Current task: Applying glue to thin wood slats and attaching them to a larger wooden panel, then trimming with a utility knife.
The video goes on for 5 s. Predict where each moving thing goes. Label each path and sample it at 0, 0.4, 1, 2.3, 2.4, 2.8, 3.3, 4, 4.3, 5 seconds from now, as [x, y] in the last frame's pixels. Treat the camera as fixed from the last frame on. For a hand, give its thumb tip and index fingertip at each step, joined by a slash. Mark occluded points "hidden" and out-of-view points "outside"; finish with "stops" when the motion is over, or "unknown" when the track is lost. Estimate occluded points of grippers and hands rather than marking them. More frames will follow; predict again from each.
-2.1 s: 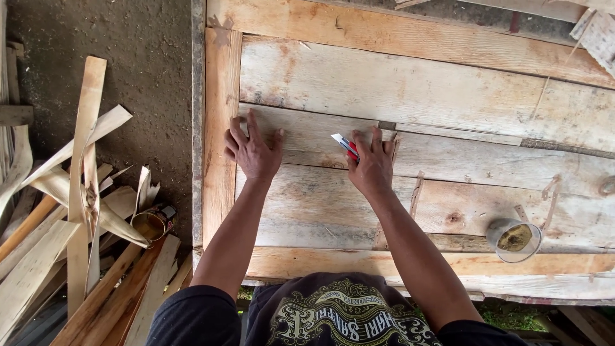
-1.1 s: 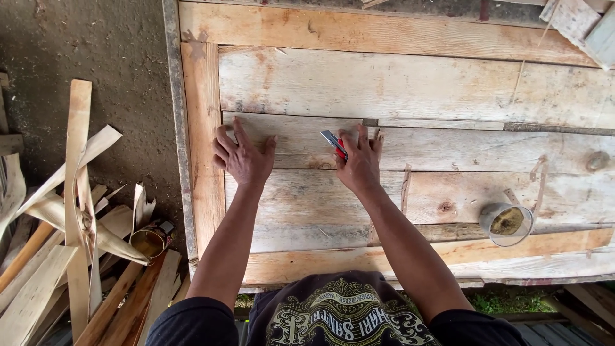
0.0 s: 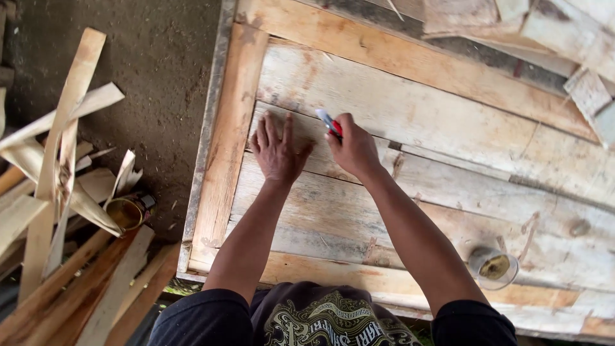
red utility knife: [333, 127] [275, 111] [275, 107] hidden hidden hidden hidden [403, 144] [406, 149] [401, 147]
left hand: [312, 148]/[288, 115] [309, 146]/[280, 119] [311, 147]/[282, 118] [313, 144]/[283, 121] [313, 144]/[284, 121] [310, 144]/[284, 121] [309, 144]/[284, 118] [319, 142]/[300, 111] [322, 141]/[303, 112] [329, 138]/[304, 111]
right hand: [327, 137]/[336, 125] [275, 115]/[282, 111] [276, 113]/[284, 109] [281, 114]/[281, 111] [282, 114]/[283, 112] [291, 115]/[290, 113] [307, 119]/[300, 114] [407, 148]/[411, 146] [410, 158]/[414, 156] [406, 158]/[407, 155]

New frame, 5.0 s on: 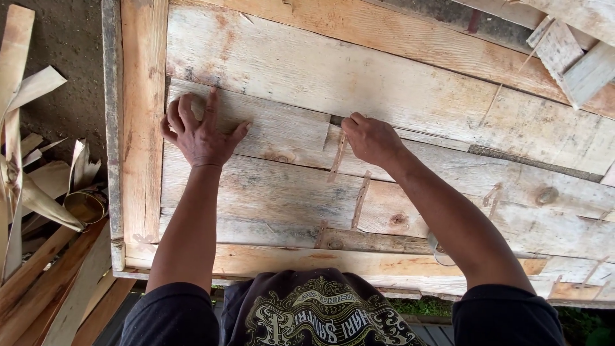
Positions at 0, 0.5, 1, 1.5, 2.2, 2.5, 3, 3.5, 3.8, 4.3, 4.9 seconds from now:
red utility knife: [343, 122] [340, 120] [328, 175] [295, 217] [309, 222] [313, 224] [303, 225] [192, 175] [183, 171] [181, 168] [179, 165]
wide pale wood slat: [252, 120] [252, 120] [239, 151] [206, 217] [225, 213] [224, 215] [220, 231] [204, 238] stops
left hand: [250, 118]/[214, 88] [251, 118]/[215, 87] [212, 140]/[172, 109] [208, 225]/[156, 204] [246, 225]/[218, 205] [247, 225]/[218, 204] [247, 233]/[195, 208] [244, 227]/[193, 200] stops
right hand: [348, 135]/[350, 132] [350, 129]/[352, 129] [331, 183]/[336, 182] [298, 224]/[303, 222] [318, 231]/[320, 227] [317, 232]/[323, 226] [301, 234]/[311, 228] [191, 180]/[197, 172] [188, 176]/[190, 170] [192, 175]/[190, 166] [195, 177]/[189, 166]

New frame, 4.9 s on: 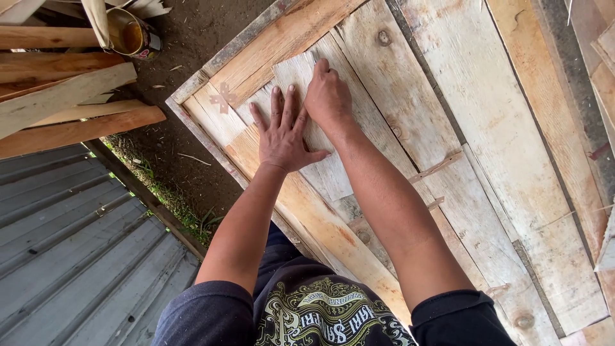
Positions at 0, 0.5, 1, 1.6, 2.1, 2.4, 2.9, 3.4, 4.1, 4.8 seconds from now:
red utility knife: [316, 61] [315, 59] [316, 66] [319, 73] [321, 80] [324, 85] [327, 97] [330, 107] [338, 130] [349, 161]
left hand: [332, 153]/[309, 95] [333, 154]/[308, 97] [334, 155]/[309, 95] [333, 154]/[308, 95] [333, 155]/[310, 96] [333, 155]/[311, 96] [331, 159]/[311, 96] [332, 159]/[312, 97] [338, 162]/[313, 99] [340, 167]/[314, 103]
right hand: [317, 82]/[322, 69] [314, 81]/[320, 68] [311, 93]/[321, 77] [315, 97]/[323, 86] [319, 102]/[326, 92] [325, 108]/[328, 98] [329, 117]/[332, 109] [327, 135]/[336, 119] [332, 153]/[344, 139] [348, 180]/[354, 169]

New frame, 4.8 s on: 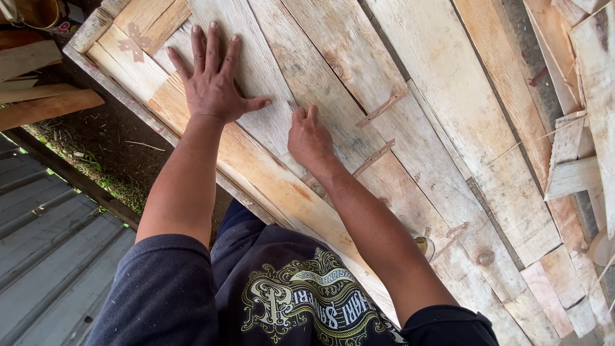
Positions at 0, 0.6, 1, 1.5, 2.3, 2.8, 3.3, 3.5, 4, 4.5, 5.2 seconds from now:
red utility knife: [294, 109] [309, 136] [319, 158] [330, 163] [329, 151] [323, 136] [323, 133] [324, 138] [330, 151] [349, 161] [346, 129]
wide pale wood slat: [252, 75] [252, 75] [251, 71] [251, 71] [246, 49] stops
narrow pale wood strip: hidden [279, 66] [295, 73] [322, 97] [297, 75] [297, 69] [299, 71] [299, 72] [301, 79] [316, 92] [336, 111]
left hand: [275, 102]/[237, 33] [273, 102]/[238, 34] [273, 101]/[238, 30] [267, 90]/[248, 35] [311, 131]/[316, 103] [314, 131]/[314, 103] [317, 130]/[313, 104] [321, 129]/[315, 104] [318, 131]/[315, 99] [312, 131]/[310, 109] [322, 117]/[322, 103]
right hand: [296, 129]/[301, 117] [309, 156]/[312, 149] [318, 172]/[323, 169] [329, 172]/[332, 171] [331, 157]/[332, 158] [325, 145]/[327, 143] [322, 146]/[326, 144] [323, 151]/[327, 147] [331, 164]/[333, 159] [337, 166]/[347, 162] [334, 123]/[342, 123]

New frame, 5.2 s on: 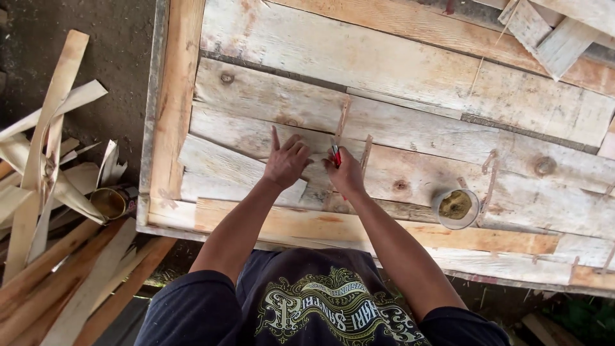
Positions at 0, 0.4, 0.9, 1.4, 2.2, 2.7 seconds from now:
red utility knife: [336, 157] [329, 156] [343, 127] [350, 113] [341, 91] [339, 90]
narrow pale wood strip: [315, 157] [305, 157] [277, 120] [275, 110] [271, 72] [269, 72]
left hand: [314, 162]/[306, 154] [295, 161]/[289, 154] [296, 128]/[294, 119] [248, 120]/[227, 101] [264, 94]/[248, 56] [264, 93]/[249, 54]
right hand: [325, 160]/[331, 155] [320, 161]/[330, 158] [327, 131]/[332, 126] [342, 103]/[346, 98] [331, 87]/[338, 83] [326, 88]/[337, 81]

